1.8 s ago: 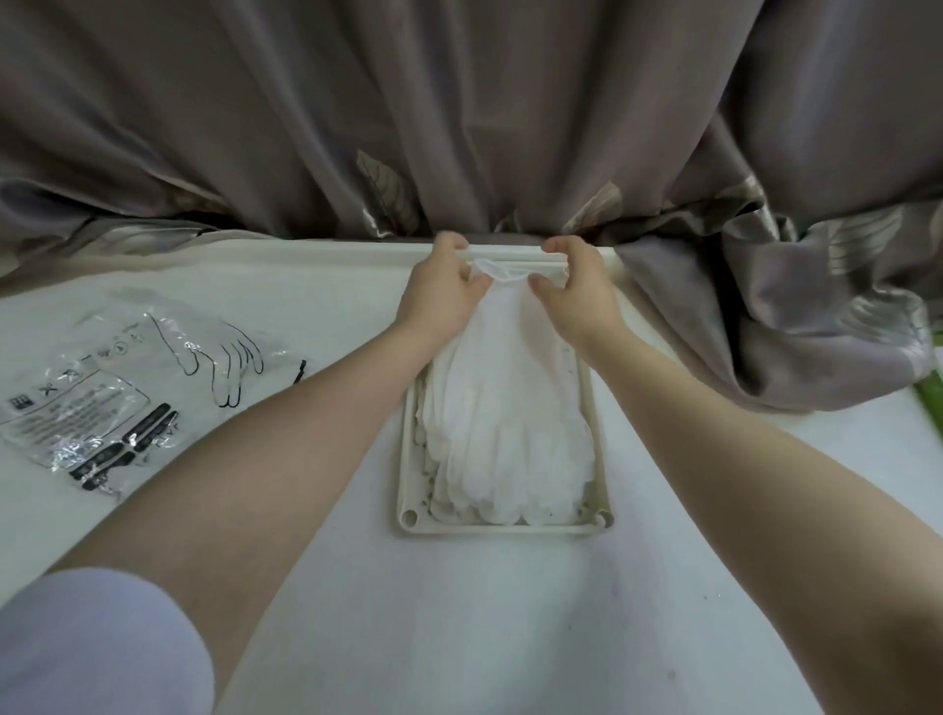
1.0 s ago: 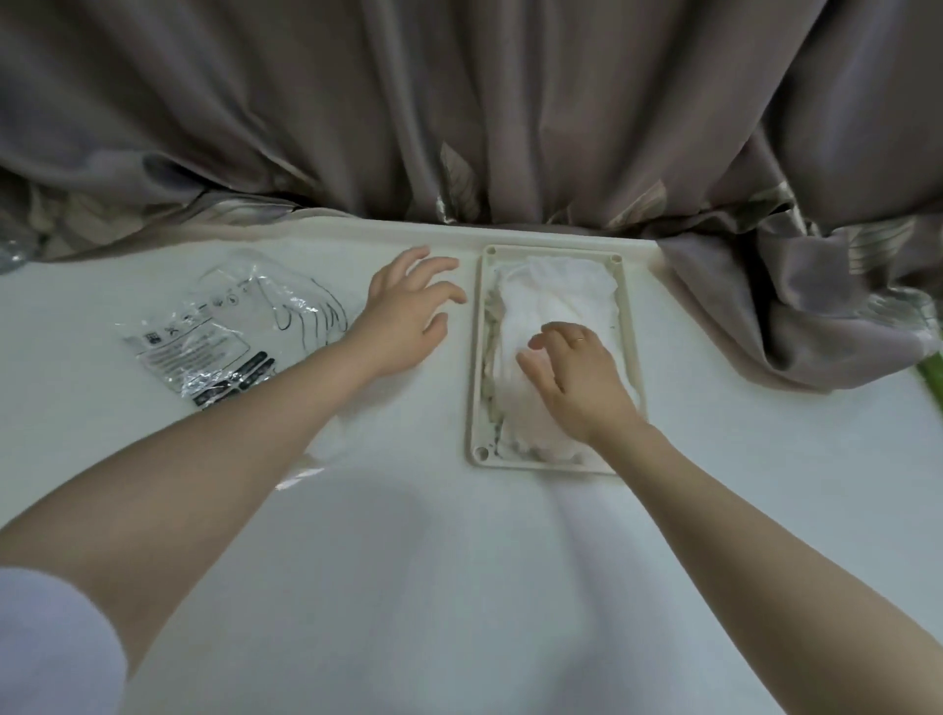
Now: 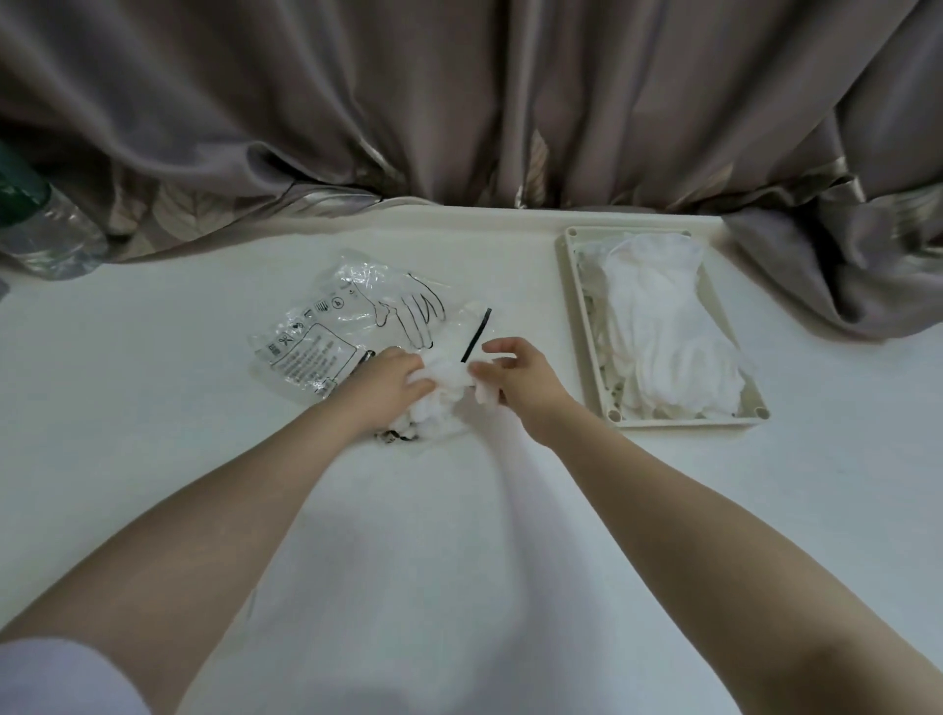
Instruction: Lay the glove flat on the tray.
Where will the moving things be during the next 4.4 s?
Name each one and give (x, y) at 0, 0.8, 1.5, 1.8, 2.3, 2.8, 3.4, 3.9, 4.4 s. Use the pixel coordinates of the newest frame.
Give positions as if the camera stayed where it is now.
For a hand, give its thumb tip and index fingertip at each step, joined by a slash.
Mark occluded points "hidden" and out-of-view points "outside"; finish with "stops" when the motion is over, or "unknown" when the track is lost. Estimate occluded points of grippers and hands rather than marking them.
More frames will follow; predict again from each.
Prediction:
white disposable glove: (449, 386) (454, 381) (451, 388) (461, 393) (505, 374) (578, 372) (706, 360) (792, 391) (855, 369)
left hand: (432, 381)/(418, 378) (416, 359)/(415, 379) (442, 345)/(431, 339) (453, 367)/(462, 367) (433, 429)/(459, 406) (533, 335)/(545, 358) (632, 329)/(636, 324) (793, 310)/(801, 292) (831, 277)/(847, 288)
right hand: (473, 371)/(482, 354) (495, 333)/(493, 322) (467, 363)/(453, 353) (486, 345)/(461, 356) (550, 323)/(549, 328) (613, 294)/(638, 300) (763, 294)/(731, 361) (814, 325)/(776, 316) (873, 299)/(780, 288)

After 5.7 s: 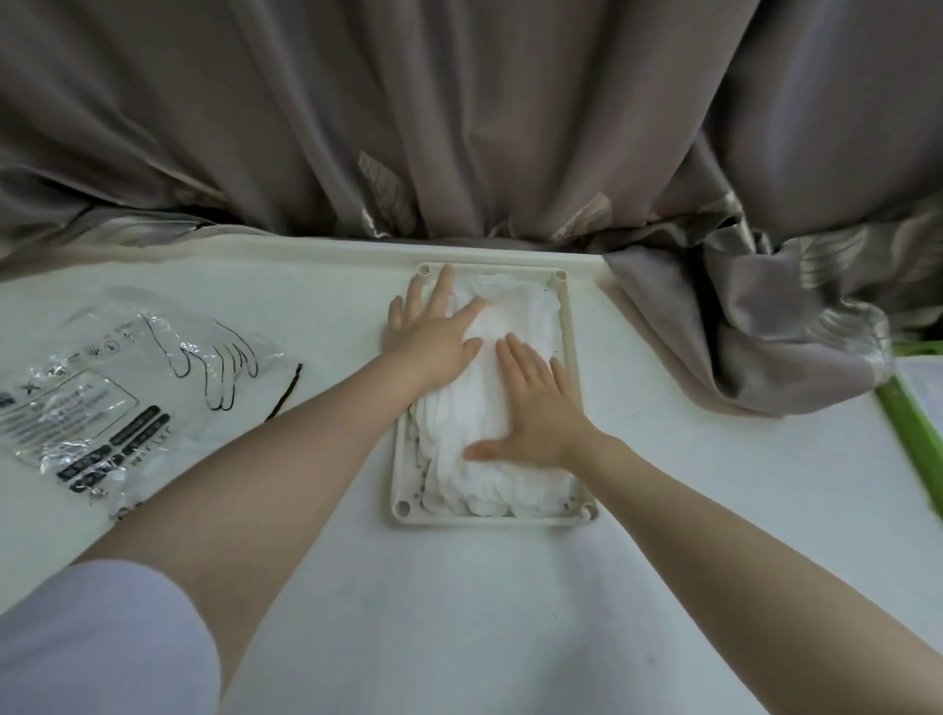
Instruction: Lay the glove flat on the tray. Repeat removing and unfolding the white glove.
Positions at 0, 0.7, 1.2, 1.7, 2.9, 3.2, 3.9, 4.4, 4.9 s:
white disposable glove: (494, 391) (455, 400) (455, 400) (455, 400) (455, 400) (455, 400) hidden hidden hidden
white disposable glove: hidden (208, 492) (195, 504) (183, 450) (239, 583) (327, 628) (491, 507) (507, 375) (490, 381)
left hand: (479, 334)/(480, 294) (217, 415)/(241, 410) (184, 437)/(217, 439) (204, 456)/(167, 470) (308, 403)/(312, 455) (332, 388)/(381, 444) (450, 451)/(470, 474) (448, 354)/(474, 298) (486, 363)/(500, 316)
right hand: (461, 446)/(502, 336) (295, 433)/(289, 427) (220, 466)/(244, 442) (253, 389)/(232, 391) (352, 516)/(338, 411) (369, 481)/(380, 496) (584, 365)/(517, 404) (529, 325)/(526, 262) (482, 383)/(495, 332)

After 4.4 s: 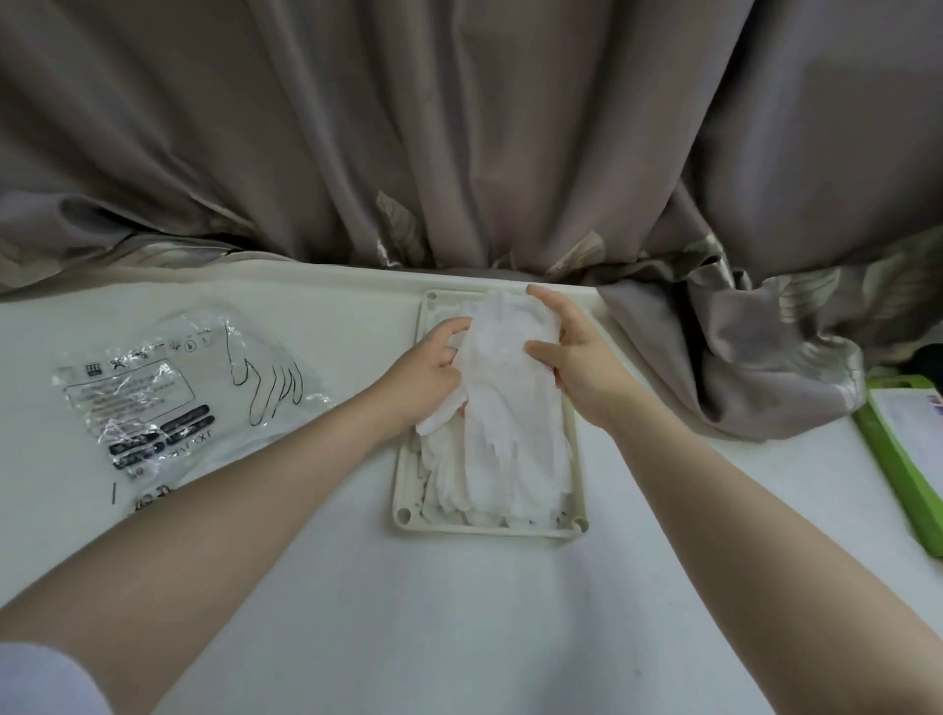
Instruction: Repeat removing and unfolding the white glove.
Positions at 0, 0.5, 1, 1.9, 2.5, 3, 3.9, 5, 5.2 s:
clear printed plastic glove bag: (184, 401) (184, 401) (184, 401) (189, 402) (209, 407) (197, 387) stops
white disposable glove: (504, 391) (489, 397) (483, 395) (431, 421) (431, 421) hidden hidden hidden hidden
white disposable glove: (228, 450) (228, 450) (228, 460) (227, 478) (248, 494) (317, 486) (445, 520) (505, 433) (507, 409)
left hand: (451, 372)/(477, 321) (486, 382)/(500, 339) (465, 322)/(473, 284) (202, 499)/(226, 431) (201, 483)/(224, 437) (311, 449)/(321, 472) (410, 447)/(412, 507) (486, 380)/(525, 341) (481, 362)/(500, 353)
right hand: (525, 347)/(524, 290) (482, 400)/(495, 354) (467, 467)/(519, 377) (248, 454)/(271, 447) (289, 420)/(266, 413) (367, 452)/(368, 412) (531, 434)/(505, 422) (525, 339)/(505, 358) (530, 324)/(525, 321)

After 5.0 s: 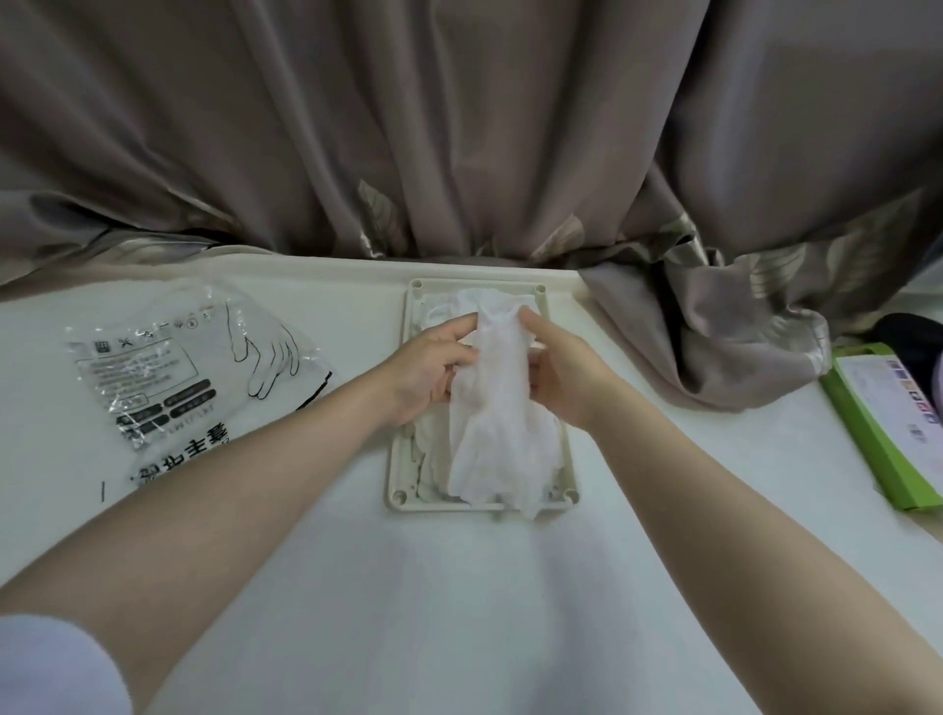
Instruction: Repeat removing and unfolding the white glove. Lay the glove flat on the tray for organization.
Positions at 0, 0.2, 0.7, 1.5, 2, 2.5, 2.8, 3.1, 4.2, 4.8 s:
cream rectangular plastic tray: (482, 398) (482, 398) (482, 398) (477, 399) (463, 405) (450, 403) (457, 351) (453, 340) stops
clear printed plastic glove bag: (194, 383) (194, 383) (194, 383) (194, 383) (194, 383) (194, 383) (194, 383) (194, 383) (277, 471) (306, 451)
white disposable glove: (497, 405) (497, 387) (485, 387) (480, 384) (466, 398) (460, 393) (469, 342) (468, 331) (454, 336) (454, 336)
left hand: (476, 358)/(512, 318) (469, 342)/(488, 333) (474, 352)/(496, 307) (473, 356)/(443, 320) (406, 373)/(377, 380) (420, 470)/(434, 373) (409, 416)/(430, 332) (411, 402)/(437, 327) (272, 394)/(275, 397) (293, 434)/(286, 420)
right hand: (512, 317)/(493, 337) (515, 303)/(510, 301) (487, 355)/(531, 294) (509, 509)/(470, 421) (566, 399)/(516, 376) (495, 485)/(493, 403) (523, 403)/(521, 343) (516, 407)/(515, 333) (280, 460)/(282, 426) (310, 476)/(267, 432)

